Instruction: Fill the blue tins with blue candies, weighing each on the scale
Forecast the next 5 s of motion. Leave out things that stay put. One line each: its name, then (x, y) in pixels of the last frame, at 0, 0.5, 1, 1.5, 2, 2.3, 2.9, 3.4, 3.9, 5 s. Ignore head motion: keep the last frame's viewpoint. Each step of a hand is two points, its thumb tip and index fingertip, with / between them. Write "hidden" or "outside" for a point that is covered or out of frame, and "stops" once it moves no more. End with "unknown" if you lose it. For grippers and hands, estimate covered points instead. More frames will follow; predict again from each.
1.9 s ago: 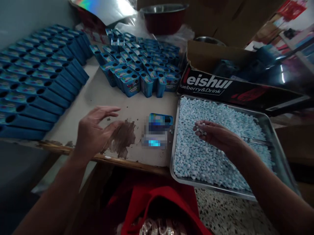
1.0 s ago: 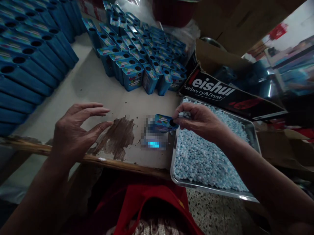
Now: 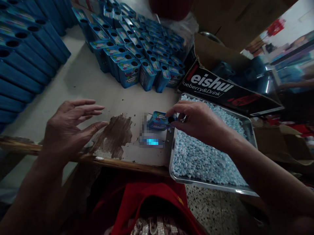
blue candy tin: (161, 121) (161, 121) (161, 121) (161, 121) (161, 121) (161, 121) (161, 121) (161, 121) (161, 121) (50, 22)
left hand: (107, 121)/(104, 109) (106, 122)/(101, 109) (115, 132)/(112, 118) (123, 140)/(123, 131) (132, 154)/(133, 156) (131, 153)/(131, 155) (143, 148)/(139, 147) (163, 164)/(164, 166) (172, 159)/(172, 161) (50, 18)/(54, 12)
right hand: (174, 122)/(165, 120) (177, 111)/(171, 112) (185, 151)/(182, 148) (192, 136)/(191, 133) (179, 120)/(170, 120) (182, 117)/(179, 119) (184, 145)/(180, 141) (194, 138)/(192, 135) (188, 112)/(185, 109) unknown

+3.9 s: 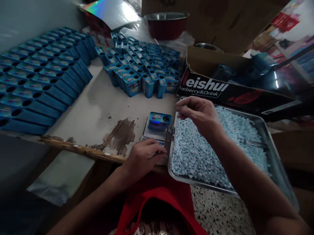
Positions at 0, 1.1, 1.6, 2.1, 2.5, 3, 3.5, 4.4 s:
blue candy tin: (159, 121) (80, 58) (83, 61) (87, 65) (89, 68) stops
blue candy tin: (101, 55) (101, 55) (102, 56) (129, 90) (154, 122) stops
left hand: (166, 153)/(166, 154) (81, 56)/(84, 52) (113, 55)/(107, 54) unknown

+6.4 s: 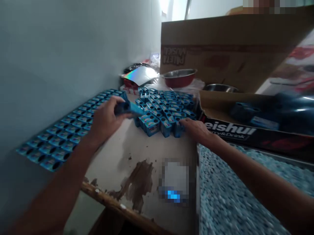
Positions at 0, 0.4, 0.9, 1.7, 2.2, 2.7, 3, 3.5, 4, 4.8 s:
blue candy tin: (129, 109) (123, 97) (125, 99) stops
blue candy tin: (179, 129) (175, 129) (175, 167) (178, 169) stops
handful of blue candies: hidden hidden hidden hidden (228, 190) (196, 165) (194, 167) (195, 163) (193, 168) hidden
left hand: (131, 114)/(125, 103) (122, 97)/(124, 91) unknown
right hand: (188, 126)/(180, 124) (182, 127)/(180, 128) (181, 172)/(187, 172) (224, 199)/(224, 203) (222, 195)/(224, 194) (190, 171)/(188, 170) (192, 169)/(182, 167) (188, 168)/(184, 169) (190, 167)/(183, 169) (216, 200)/(208, 176)

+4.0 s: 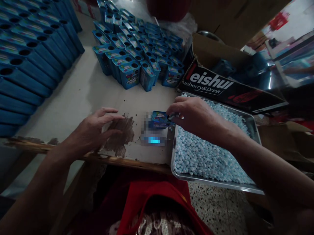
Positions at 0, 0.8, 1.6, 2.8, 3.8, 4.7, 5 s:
left hand: (120, 128)/(124, 120) (124, 129)/(127, 121) (134, 135)/(138, 126) (124, 127)/(127, 120) (142, 125)/(144, 112) (142, 124)/(142, 112) (151, 123)/(153, 105)
right hand: (175, 115)/(168, 118) (187, 140)/(184, 125) (190, 128)/(189, 130) (207, 118)/(211, 114) (179, 116)/(170, 118) (184, 118)/(183, 118) (177, 120)/(177, 120)

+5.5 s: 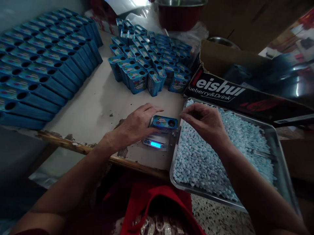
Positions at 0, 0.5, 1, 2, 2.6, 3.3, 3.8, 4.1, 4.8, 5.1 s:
blue candy tin: (164, 123) (148, 115) (139, 119) (92, 32) (101, 46) stops
blue candy tin: (138, 82) (138, 82) (138, 82) (136, 81) (160, 125) (164, 127) stops
handful of blue candies: hidden hidden hidden hidden hidden hidden hidden hidden (201, 131) (197, 122)
left hand: (159, 129)/(165, 110) (151, 120)/(151, 109) (142, 123)/(142, 114) (96, 30)/(95, 23) (100, 37)/(84, 22) (119, 114)/(120, 107) (127, 124)/(130, 118) (138, 121)/(141, 115) (138, 128)/(141, 120) (137, 130)/(140, 120)
right hand: (182, 117)/(182, 118) (174, 133)/(175, 135) (155, 119)/(156, 118) (144, 82)/(136, 82) (173, 129)/(163, 122) (193, 153)/(188, 143) (201, 137)/(200, 137) (202, 129)/(203, 131) (193, 132)/(194, 133) (186, 126)/(186, 127)

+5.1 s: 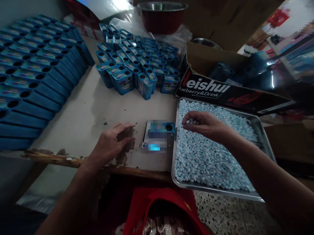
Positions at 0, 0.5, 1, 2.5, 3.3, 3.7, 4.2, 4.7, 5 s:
handful of blue candies: (191, 121) (174, 123) hidden hidden hidden hidden hidden hidden hidden
left hand: (134, 136)/(136, 126) (131, 134)/(133, 124) (132, 133)/(132, 124) (125, 134)/(127, 126) (137, 139)/(137, 130) (135, 136)/(135, 127) (128, 134)/(130, 127) (134, 140)/(135, 133) (142, 138)/(142, 130)
right hand: (182, 127)/(182, 127) (171, 127)/(165, 123) (172, 120)/(164, 121) (185, 117)/(180, 117) (193, 137)/(194, 135) (171, 128)/(165, 130) (187, 137)/(187, 132) (195, 144)/(191, 143) (192, 136)/(191, 133)

